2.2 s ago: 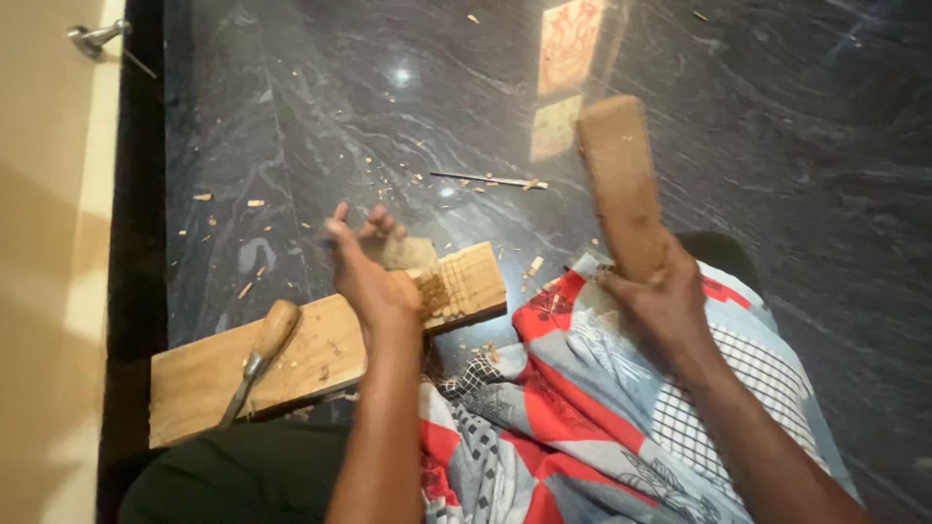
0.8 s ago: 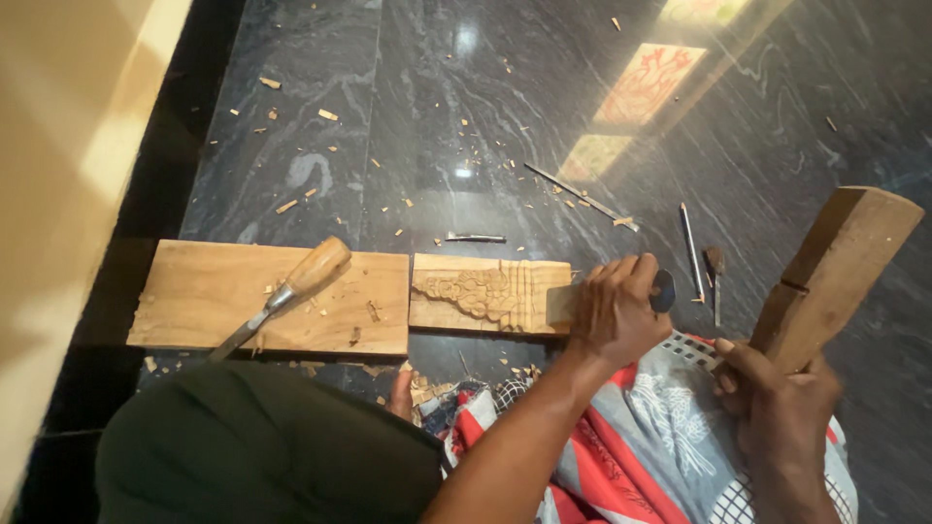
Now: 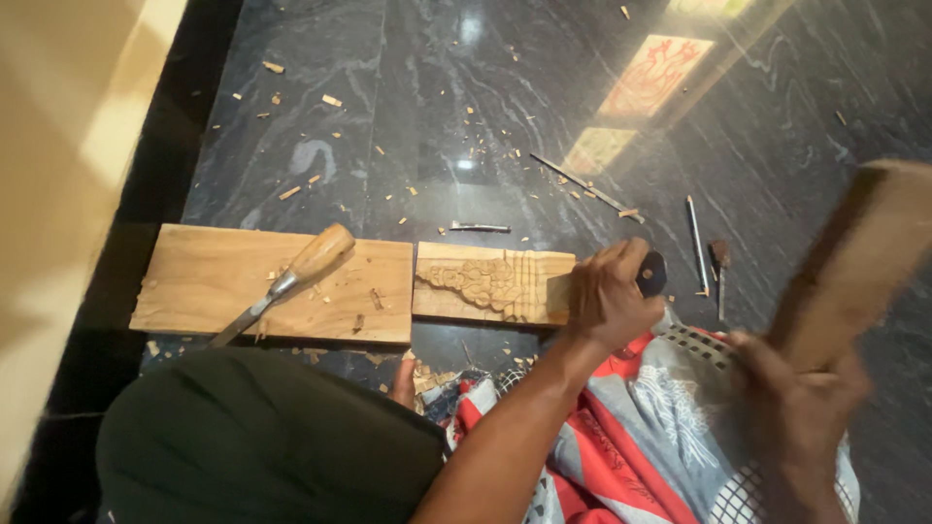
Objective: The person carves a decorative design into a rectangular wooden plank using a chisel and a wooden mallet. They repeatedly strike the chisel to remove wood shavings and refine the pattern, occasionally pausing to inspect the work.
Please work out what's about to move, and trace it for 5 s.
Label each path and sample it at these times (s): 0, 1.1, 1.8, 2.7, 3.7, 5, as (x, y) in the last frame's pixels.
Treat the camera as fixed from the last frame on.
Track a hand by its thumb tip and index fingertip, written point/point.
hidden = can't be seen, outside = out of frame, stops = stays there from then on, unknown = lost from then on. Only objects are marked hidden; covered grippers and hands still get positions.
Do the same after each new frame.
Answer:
wooden block mallet: (848, 274) (701, 282) hidden (859, 322) (896, 366) (879, 303)
wide flat steel chisel blade: (609, 287) (602, 285) (596, 283) (638, 313) (609, 294) (605, 292)
left hand: (649, 282)/(642, 265) (647, 289)/(634, 267) (636, 283)/(625, 264) (695, 320)/(680, 305) (650, 294)/(639, 283) (645, 298)/(635, 282)
right hand: (749, 342)/(779, 337) (693, 364)/(719, 337) (816, 329)/(820, 332) (757, 354)/(788, 360) (827, 345)/(844, 352) (784, 339)/(834, 312)

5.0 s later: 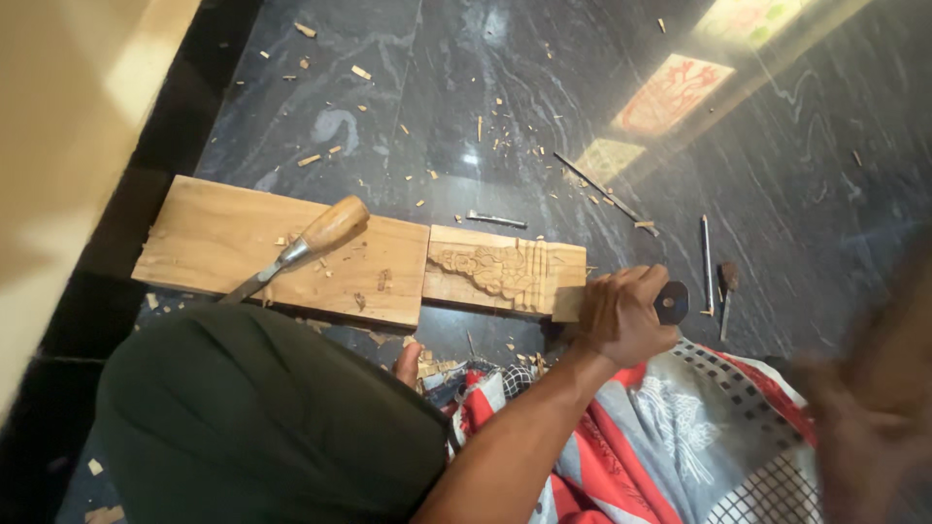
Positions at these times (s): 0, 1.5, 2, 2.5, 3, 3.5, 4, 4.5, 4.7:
wooden block mallet: (896, 342) (816, 260) (794, 293) (861, 307) (856, 307) (831, 266) (811, 231) (716, 268) (743, 266)
wide flat steel chisel blade: (623, 303) (617, 292) (607, 300) (633, 276) (624, 271) (624, 271) stops
left hand: (663, 313)/(655, 296) (659, 297)/(650, 280) (668, 315)/(650, 288) (685, 271)/(675, 260) (668, 270)/(659, 252) (673, 273)/(660, 256) (663, 274)/(655, 257) stops
right hand: (796, 368)/(848, 347) (760, 373)/(777, 338) (725, 362)/(768, 341) (751, 360)/(788, 356) (751, 363)/(779, 366) (751, 339)/(780, 333) (760, 341)/(778, 328) (727, 349)/(758, 331) (796, 331)/(836, 320)

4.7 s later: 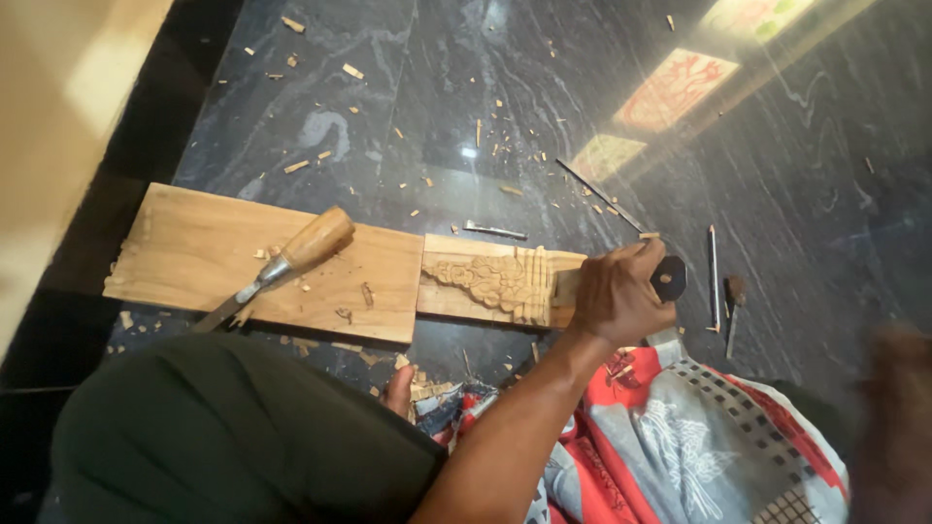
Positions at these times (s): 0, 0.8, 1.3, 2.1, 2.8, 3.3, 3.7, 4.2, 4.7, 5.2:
wooden block mallet: (753, 284) (908, 282) (724, 280) (881, 307) (873, 306) (903, 338) (719, 233) (738, 232) (849, 217) (909, 269)
wide flat steel chisel blade: (620, 284) (614, 285) (615, 287) (638, 270) (623, 254) (626, 259) (624, 256) (623, 255) (613, 252) (615, 251)
left hand: (670, 287)/(654, 271) (657, 284)/(651, 264) (661, 282)/(659, 254) (688, 269)/(678, 254) (668, 243)/(655, 234) (670, 255)/(659, 242) (666, 252)/(657, 239) (666, 249)/(655, 237) (659, 243)/(646, 235) (658, 246)/(645, 237)
right hand: (808, 356)/(851, 345) (820, 334)/(829, 334) (726, 362)/(747, 340) (761, 363)/(803, 362) (757, 362)/(794, 364) (793, 372)/(835, 374) (767, 310)/(784, 302) (755, 310)/(768, 300) (765, 302)/(798, 297) (826, 275)/(839, 278)

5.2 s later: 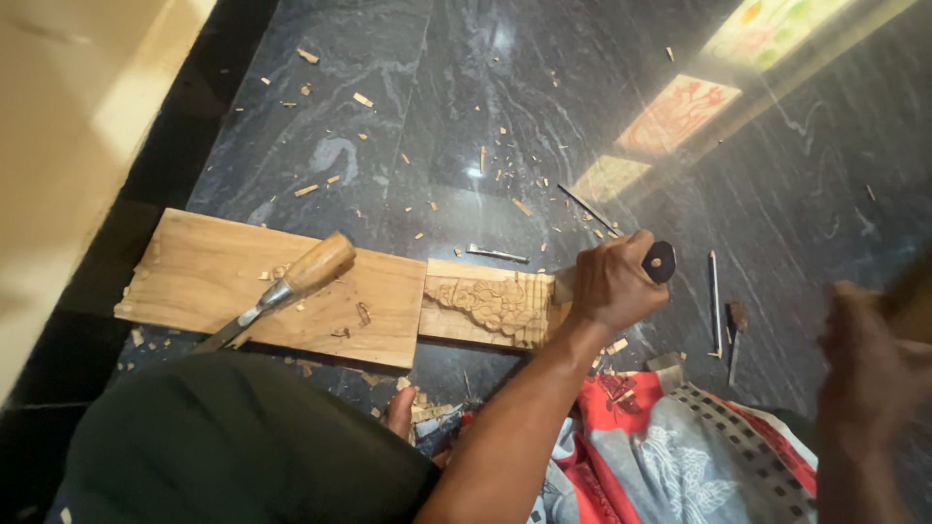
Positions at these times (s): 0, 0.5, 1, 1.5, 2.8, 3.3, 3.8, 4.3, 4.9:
wooden block mallet: (912, 298) (761, 229) (709, 270) (636, 315) (622, 315) outside (747, 309) (729, 305) (737, 304)
wide flat steel chisel blade: (615, 275) (607, 273) (596, 276) (464, 197) (516, 273) (560, 272) (494, 262) (532, 294) (530, 279)
left hand: (658, 271)/(645, 262) (648, 265)/(639, 253) (629, 267)/(623, 258) (457, 136)/(441, 132) (531, 274)/(531, 265) (561, 285)/(558, 259) (508, 252)/(515, 245) (552, 294)/(550, 284) (548, 284)/(546, 273)
right hand: (827, 303)/(841, 306) (737, 309)/(762, 308) (717, 333)/(748, 304) (628, 378)/(647, 355) (619, 379)/(646, 368) (814, 301)/(907, 297) (698, 386)/(745, 360) (689, 383)/(725, 361) (692, 383)/(730, 360)

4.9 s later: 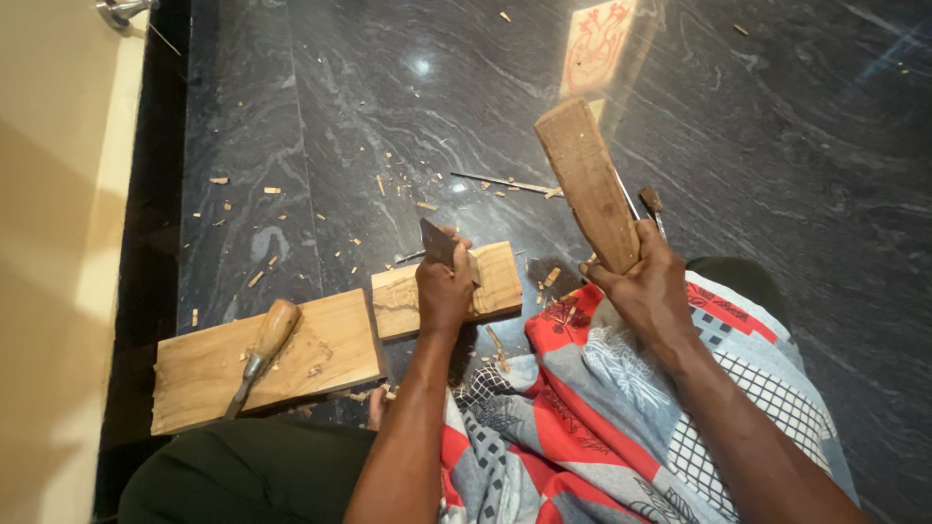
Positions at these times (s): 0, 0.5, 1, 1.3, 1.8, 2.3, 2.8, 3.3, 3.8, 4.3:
wooden block mallet: (588, 185) (600, 168) (508, 188) (614, 184) (588, 189) (591, 110) (610, 198) (600, 192) (603, 191) (508, 183)
wide flat steel chisel blade: (447, 250) (456, 248) (466, 249) (412, 256) (457, 267) (480, 261) (421, 264) (456, 267) (456, 258) (471, 251)
left hand: (460, 247)/(461, 239) (470, 247)/(465, 235) (465, 249)/(462, 238) (422, 252)/(434, 244) (472, 260)/(475, 255) (489, 269)/(478, 251) (430, 254)/(446, 255) (470, 261)/(474, 257) (471, 252)/(473, 247) (486, 252)/(476, 236)
right hand: (584, 266)/(612, 232) (586, 250)/(625, 215) (571, 242)/(582, 208) (599, 267)/(626, 232) (593, 271)/(614, 233) (589, 231)/(605, 193) (599, 284)/(624, 247) (598, 281)/(625, 247) (598, 278)/(625, 242) (585, 234)/(595, 212)

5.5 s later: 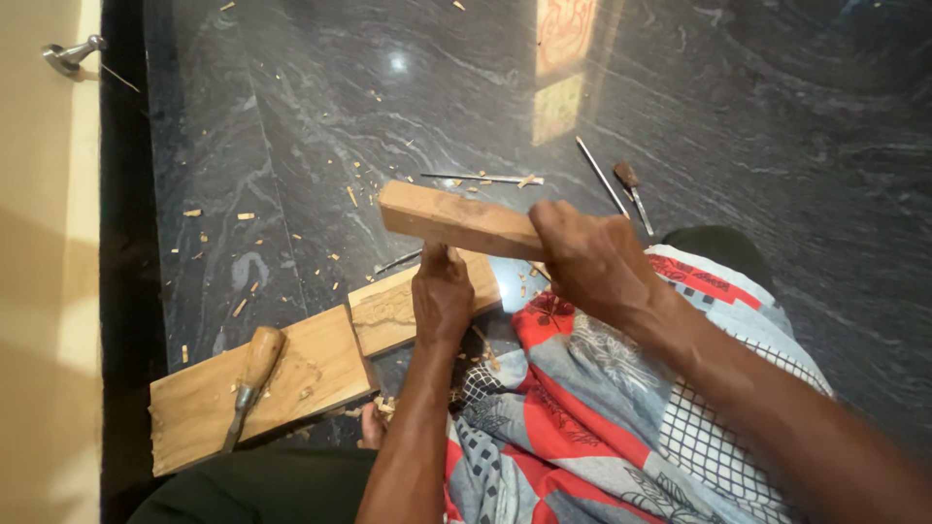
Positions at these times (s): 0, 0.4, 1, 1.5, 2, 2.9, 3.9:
wooden block mallet: (466, 223) (551, 163) (440, 153) (465, 160) (514, 207) (527, 209) (527, 209)
wide flat steel chisel blade: (441, 256) (403, 247) (432, 236) (425, 241) (247, 241) (218, 297) (224, 296)
small carved wooden plank: (424, 303) (424, 303) (424, 303) (424, 303) (424, 303) (410, 206) (406, 306)
left hand: (452, 249)/(447, 243) (412, 242)/(425, 241) (443, 233)/(438, 227) (433, 234)/(435, 229) (246, 221)/(252, 208) (218, 282)/(222, 268) (227, 281)/(226, 271)
right hand: (549, 244)/(547, 221) (568, 249)/(597, 209) (526, 210)/(528, 183) (545, 218)/(549, 180) (508, 269)/(537, 213) (471, 217)/(473, 189) (464, 311)/(422, 258)

